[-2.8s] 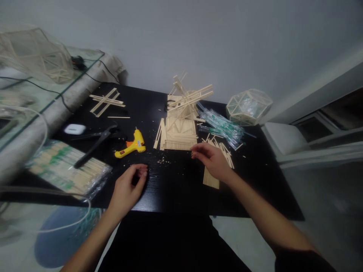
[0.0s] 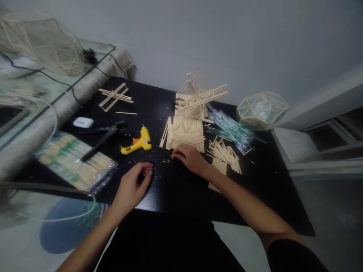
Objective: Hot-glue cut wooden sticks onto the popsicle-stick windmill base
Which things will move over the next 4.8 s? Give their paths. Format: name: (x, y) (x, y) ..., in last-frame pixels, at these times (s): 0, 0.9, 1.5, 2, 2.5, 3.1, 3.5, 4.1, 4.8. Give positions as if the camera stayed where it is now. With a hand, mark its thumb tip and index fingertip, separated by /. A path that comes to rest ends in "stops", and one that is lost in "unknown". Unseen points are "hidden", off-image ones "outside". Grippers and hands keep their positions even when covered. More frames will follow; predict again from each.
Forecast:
tiny wood scraps: (167, 160) (167, 160) (167, 160) (167, 160) (167, 160) (167, 160) (178, 185) stops
left hand: (151, 171)/(152, 167) (149, 170)/(150, 165) (162, 169)/(166, 155) (163, 162)/(164, 164) (162, 159)/(162, 163) (160, 164)/(159, 161) (160, 163)/(159, 166) (166, 169)/(168, 169) (168, 170)/(167, 173)
right hand: (171, 155)/(173, 158) (169, 161)/(167, 159) (157, 244)/(154, 254) (155, 243)/(148, 243) (166, 207)/(163, 209) (179, 170)/(169, 174) (179, 170)/(169, 174) (179, 168)/(170, 172) (179, 169)/(170, 171)

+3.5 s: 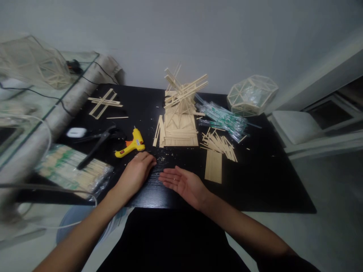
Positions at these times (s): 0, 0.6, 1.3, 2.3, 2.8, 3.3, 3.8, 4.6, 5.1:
tiny wood scraps: (175, 181) (175, 178) (176, 178) (177, 178) (177, 177) (180, 176) (183, 172) hidden hidden
left hand: (155, 162)/(155, 165) (160, 166)/(162, 166) (162, 167)/(162, 171) (162, 156)/(162, 159) (171, 170)/(174, 173) (165, 153)/(165, 156) (178, 167)/(182, 169) (165, 171)/(166, 170) (153, 165)/(137, 176)
right hand: (174, 166)/(164, 172) (174, 164)/(165, 169) (175, 165)/(165, 169) (176, 166)/(166, 170) (177, 165)/(171, 167) (181, 163)/(171, 166) (185, 161)/(179, 163) (271, 98)/(257, 97) (203, 140)/(217, 142)

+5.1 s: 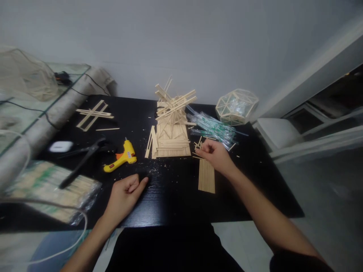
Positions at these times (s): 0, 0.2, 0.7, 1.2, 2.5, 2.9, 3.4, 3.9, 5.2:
yellow hot glue gun: (124, 156) (124, 156) (124, 156) (124, 156) (124, 156) (124, 156) (126, 155) (127, 155) (129, 151)
left hand: (145, 178)/(128, 192) (144, 180)/(127, 194) (141, 181)/(129, 193) (143, 179)/(130, 192) (144, 179)/(131, 192) (144, 179)/(131, 192) (124, 163)/(122, 155) (123, 165)/(120, 153) (144, 157)/(142, 157)
right hand: (195, 150)/(208, 152) (188, 153)/(194, 156) (171, 164)/(168, 164) (163, 170)/(162, 170) (230, 115)/(232, 113) (203, 133)/(203, 139) (175, 149)/(173, 152) (177, 151)/(175, 154) (173, 160)/(172, 159)

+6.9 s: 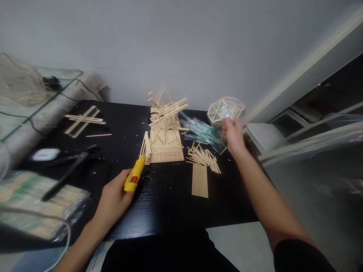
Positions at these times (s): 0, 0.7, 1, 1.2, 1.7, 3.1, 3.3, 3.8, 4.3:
yellow hot glue gun: (135, 174) (136, 168) (136, 171) (137, 174) (138, 179) (161, 165) (161, 166) (162, 167) (157, 165)
left hand: (136, 181)/(137, 176) (149, 173)/(146, 173) (144, 178)/(143, 175) (144, 182)/(143, 178) (143, 185)/(141, 181) (159, 176)/(156, 167) (158, 177)/(157, 168) (159, 175)/(157, 167) (159, 172)/(153, 167)
right hand: (224, 112)/(221, 121) (165, 179)/(159, 177) (177, 172)/(167, 172) (174, 180)/(165, 178) (164, 198)/(162, 182) (167, 196)/(164, 182) stops

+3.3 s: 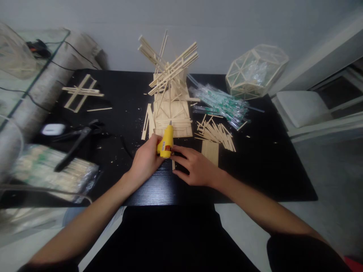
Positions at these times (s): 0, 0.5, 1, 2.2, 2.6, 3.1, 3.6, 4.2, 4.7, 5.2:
yellow hot glue gun: (166, 142) (168, 142) (162, 141) (156, 141) (151, 142) (153, 144) stops
left hand: (164, 152)/(162, 144) (164, 151)/(162, 143) (164, 148)/(158, 143) (162, 147)/(154, 143) (157, 147)/(150, 148) (157, 149)/(150, 152) (160, 146)/(154, 149) (161, 147)/(155, 150) stops
right hand: (175, 170)/(167, 158) (174, 170)/(169, 159) (173, 170)/(169, 158) (178, 162)/(170, 157) stops

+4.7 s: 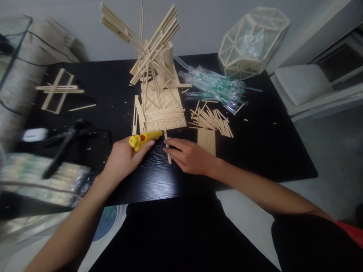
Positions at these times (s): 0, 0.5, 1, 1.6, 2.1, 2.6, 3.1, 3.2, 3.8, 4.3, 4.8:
yellow hot glue gun: (144, 139) (144, 141) (144, 138) (146, 141) (146, 141) (102, 132) (110, 135) (104, 137) stops
left hand: (152, 142)/(147, 146) (153, 144)/(148, 146) (153, 142)/(146, 145) (153, 144)/(147, 148) (154, 145)/(148, 148) (111, 136)/(104, 139) (112, 143)/(109, 132) (128, 142)/(127, 135) (169, 163)/(166, 140) (169, 163)/(167, 141) (170, 162)/(170, 139)
right hand: (173, 154)/(163, 150) (173, 154)/(163, 150) (173, 155)/(163, 150) (173, 155)/(162, 151) (173, 155)/(162, 150) (174, 155)/(163, 150) (173, 154)/(163, 151) (173, 155)/(162, 151) (173, 156)/(164, 151) (174, 151)/(168, 142) (172, 153)/(167, 143)

